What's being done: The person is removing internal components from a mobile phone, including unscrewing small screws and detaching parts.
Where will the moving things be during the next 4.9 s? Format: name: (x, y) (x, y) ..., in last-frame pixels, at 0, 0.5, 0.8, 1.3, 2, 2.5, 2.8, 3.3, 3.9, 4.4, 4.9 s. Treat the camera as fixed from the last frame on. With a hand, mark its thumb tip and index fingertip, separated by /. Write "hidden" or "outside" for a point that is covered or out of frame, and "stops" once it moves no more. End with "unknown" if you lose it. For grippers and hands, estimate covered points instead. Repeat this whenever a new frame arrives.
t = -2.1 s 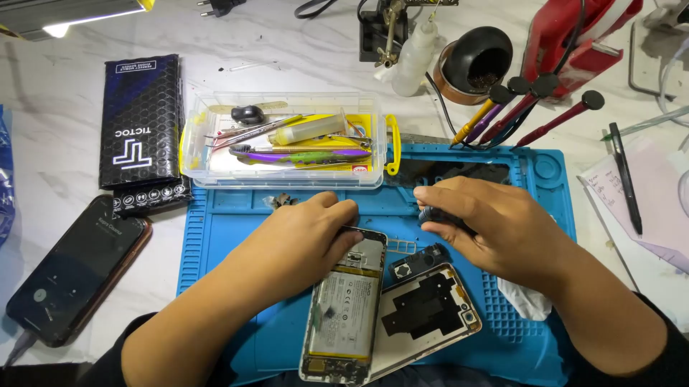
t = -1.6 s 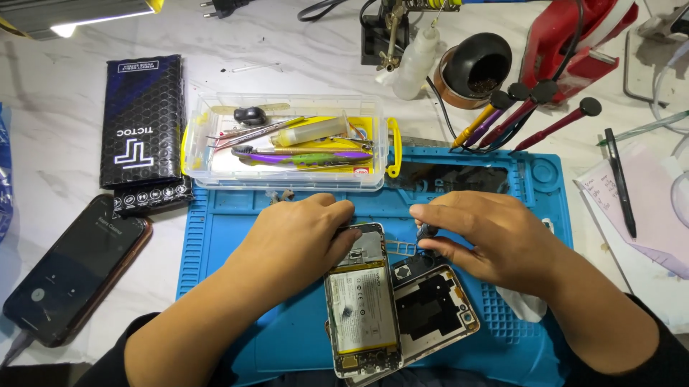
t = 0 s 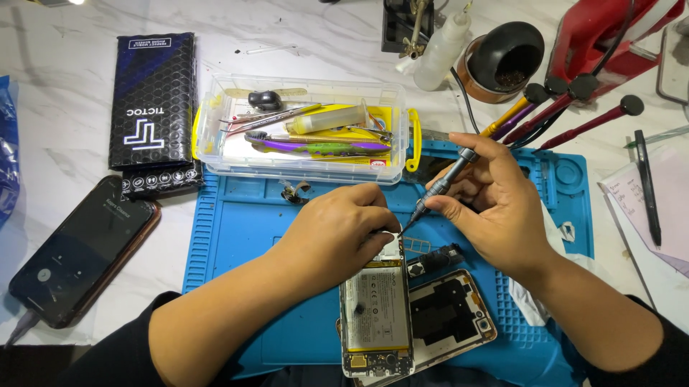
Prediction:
grey metal precision screwdriver: (441, 185) (444, 187) (445, 188) (446, 195) (440, 202) (437, 209) (434, 212) (433, 216) (435, 245) stops
left hand: (389, 236)/(394, 233) (392, 238)/(395, 235) (394, 238)/(394, 236) (394, 237)/(392, 236) (388, 236)/(393, 234) (380, 231)/(393, 230) (384, 236)/(393, 230) (383, 237)/(392, 229) (400, 265)/(397, 250) (398, 257)/(398, 250) (388, 247)/(398, 242)
right hand: (426, 206)/(450, 138) (431, 207)/(455, 138) (431, 207)/(456, 138) (430, 218)/(465, 154) (424, 227)/(451, 166) (424, 237)/(441, 170) (423, 237)/(437, 174) (424, 241)/(437, 177) (433, 262)/(455, 227) (430, 261)/(455, 226) (429, 262)/(445, 223)

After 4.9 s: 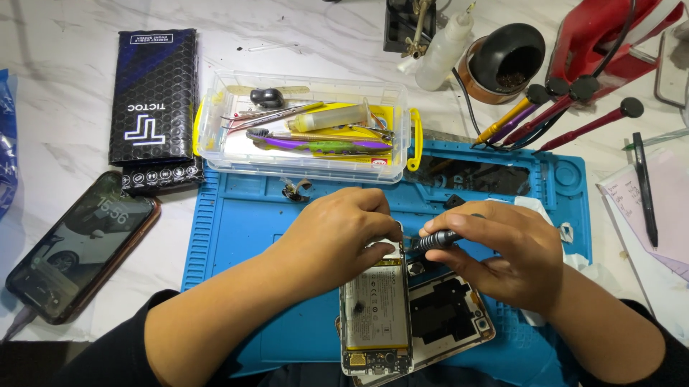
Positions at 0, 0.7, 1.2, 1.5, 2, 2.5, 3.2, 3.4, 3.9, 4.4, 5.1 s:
opened phone with exposed battery: (375, 300) (375, 300) (374, 301) (374, 301) (374, 301) (375, 301) (375, 301) (376, 303) (382, 305) (384, 310) (389, 316)
grey metal precision screwdriver: (435, 241) (428, 239) (425, 253) (420, 257) (421, 259) (418, 261) (424, 256) (419, 252) (422, 265) (442, 251) (439, 257)
left hand: (389, 246)/(399, 240) (384, 247)/(397, 245) (385, 243)/(396, 244) (390, 235)/(397, 237) (390, 232)/(395, 235) (392, 233)/(396, 233) (392, 230)/(396, 232) (390, 232)/(384, 238) (395, 236)/(393, 237) (400, 243)/(396, 246) (405, 237)/(413, 234)
right hand: (430, 260)/(447, 221) (421, 261)/(431, 224) (413, 276)/(422, 236) (428, 285)/(418, 253) (411, 288)/(419, 253) (406, 285)/(423, 262) (411, 280)/(434, 254) (432, 266)/(426, 250) (417, 270)/(417, 259) (427, 264)/(431, 230) (436, 285)/(429, 273)

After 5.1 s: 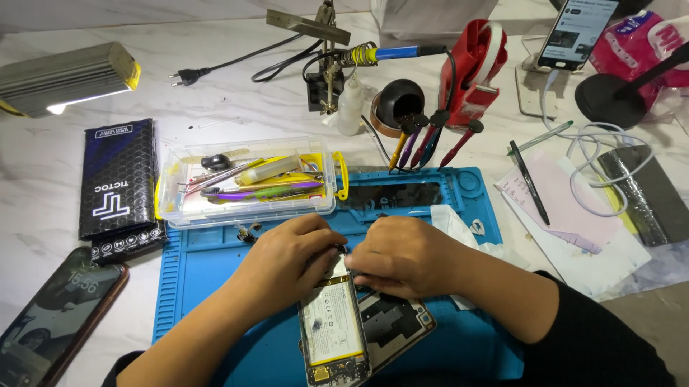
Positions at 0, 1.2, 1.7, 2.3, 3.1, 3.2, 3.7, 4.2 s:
grey metal precision screwdriver: (348, 256) (359, 260) (355, 252) (356, 252) (357, 253) (362, 238) (370, 224) (373, 221)
left hand: (333, 250)/(340, 247) outside/(429, 386) unknown
right hand: (353, 279)/(338, 267) (359, 273)/(346, 241) (359, 261)/(343, 229) (370, 266)/(353, 228) (354, 264)/(344, 225) (355, 254)/(355, 208) (365, 240)/(366, 196) (365, 239)/(369, 193)

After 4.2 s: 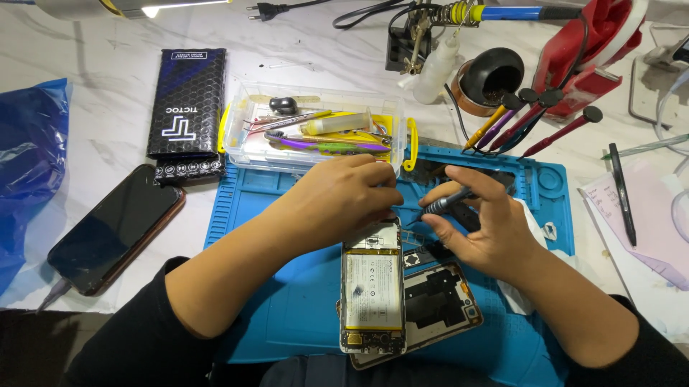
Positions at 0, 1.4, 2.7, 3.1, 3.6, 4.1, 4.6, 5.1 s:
opened phone with exposed battery: (372, 285) (372, 285) (372, 285) (362, 289) stops
grey metal precision screwdriver: (447, 200) (485, 207) (434, 226) (401, 242) (397, 245) (392, 252) (386, 250) (384, 248)
left hand: (391, 210)/(388, 204) (413, 219)/(409, 218) (366, 211)/(361, 202) (362, 221)/(365, 202) stops
right hand: (431, 217)/(452, 168) (454, 219)/(516, 168) (416, 239)/(450, 194) (389, 253)/(403, 217) (388, 253)/(400, 220) (387, 258)/(391, 237) (383, 259)/(386, 235) (379, 256)/(381, 230)

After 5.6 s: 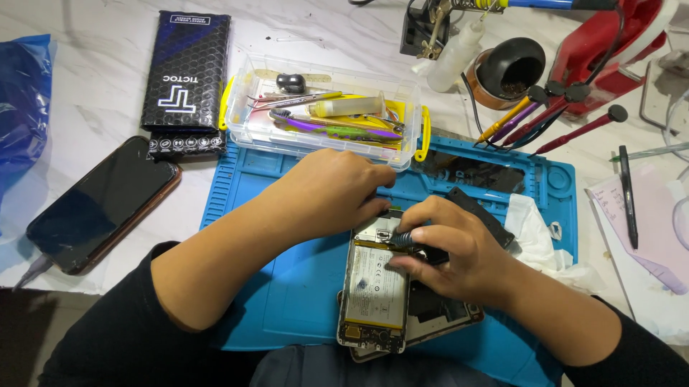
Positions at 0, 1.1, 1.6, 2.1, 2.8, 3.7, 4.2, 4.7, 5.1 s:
opened phone with exposed battery: (377, 282) (377, 283) (378, 283) (379, 282) (378, 282) (381, 306) stops
grey metal precision screwdriver: (406, 240) (398, 246) (404, 246) (415, 231) (415, 233) (457, 188) (424, 216) (439, 212) (457, 204)
left hand: (380, 204)/(381, 189) (379, 207)/(380, 191) (380, 206)/(381, 191) (380, 206)/(380, 191) (379, 205)/(379, 190) (360, 246)/(347, 233) (349, 267)/(340, 239) (376, 234)/(381, 217) (390, 227)/(383, 221)
right hand: (395, 253)/(408, 228) (389, 254)/(400, 238) (391, 259)/(405, 245) (397, 245)/(422, 214) (400, 242)/(423, 215) (432, 200)/(465, 156) (407, 227)/(428, 187) (417, 224)/(453, 181) (430, 219)/(476, 173)

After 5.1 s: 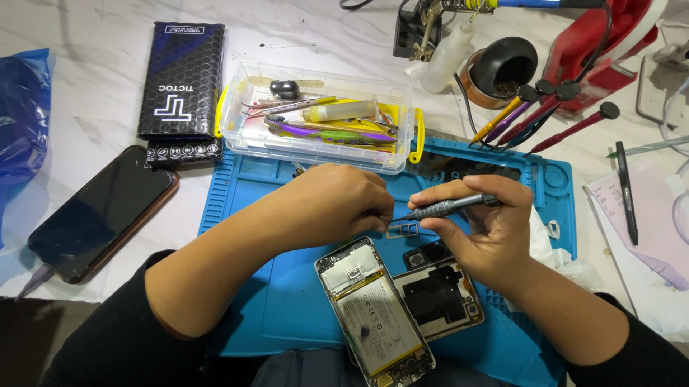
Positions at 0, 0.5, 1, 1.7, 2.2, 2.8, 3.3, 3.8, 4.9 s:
opened phone with exposed battery: (374, 314) (374, 314) (374, 314) (374, 314) (364, 315) (388, 307) (399, 312) (401, 310) (404, 308)
grey metal precision screwdriver: (448, 206) (451, 206) (457, 208) (452, 207) (414, 251) (403, 261) (400, 259) (390, 266) (408, 291)
left hand: (384, 230)/(377, 225) (387, 226)/(379, 222) (386, 227)/(380, 225) (383, 225)/(376, 223) (341, 236)/(322, 240) (378, 229)/(357, 239) (372, 247)/(363, 248) (372, 251)/(363, 245) (395, 230)/(376, 234)
right hand: (422, 222)/(466, 175) (427, 222)/(472, 175) (433, 221)/(485, 176) (428, 223)/(479, 182) (403, 267)/(432, 228) (401, 281)/(409, 239) (393, 279)/(396, 234) (391, 281)/(386, 246) (388, 306)/(390, 302)

